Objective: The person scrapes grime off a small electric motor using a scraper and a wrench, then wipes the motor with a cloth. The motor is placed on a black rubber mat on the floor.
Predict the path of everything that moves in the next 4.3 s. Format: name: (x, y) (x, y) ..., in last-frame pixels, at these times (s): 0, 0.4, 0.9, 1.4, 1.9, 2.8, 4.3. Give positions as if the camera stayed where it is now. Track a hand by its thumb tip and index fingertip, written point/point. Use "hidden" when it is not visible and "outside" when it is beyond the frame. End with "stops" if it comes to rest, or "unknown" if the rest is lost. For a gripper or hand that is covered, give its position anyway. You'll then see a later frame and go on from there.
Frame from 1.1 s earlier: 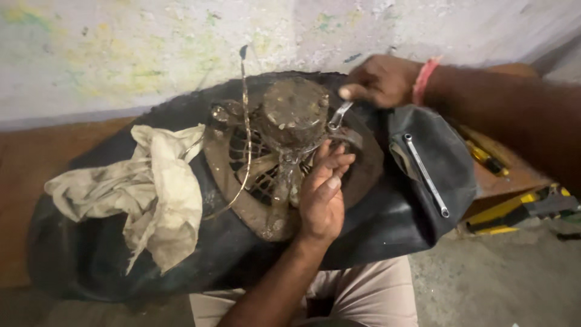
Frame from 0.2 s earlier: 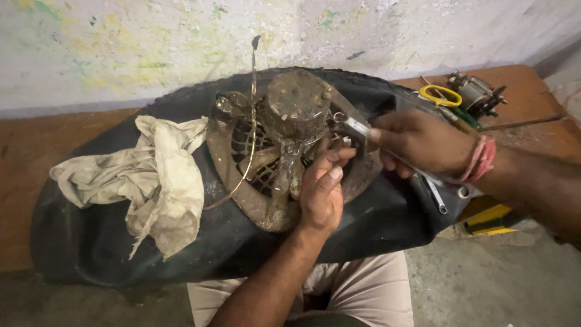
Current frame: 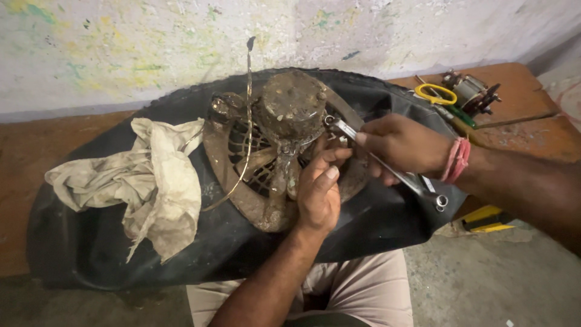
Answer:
large silver ring wrench: (386, 161) (389, 115) (371, 77) (419, 136) (431, 141) stops
left hand: (333, 172)/(347, 155) (331, 173)/(345, 155) (329, 170)/(342, 154) (359, 150)/(358, 130) (322, 118)/(321, 109) (332, 137)/(317, 109) (325, 132)/(318, 116)
right hand: (355, 136)/(364, 161) (357, 119)/(385, 135) (318, 49)/(341, 63) (402, 114)/(411, 109) (334, 150)/(335, 139) (336, 155)/(336, 140) (336, 159)/(340, 146)

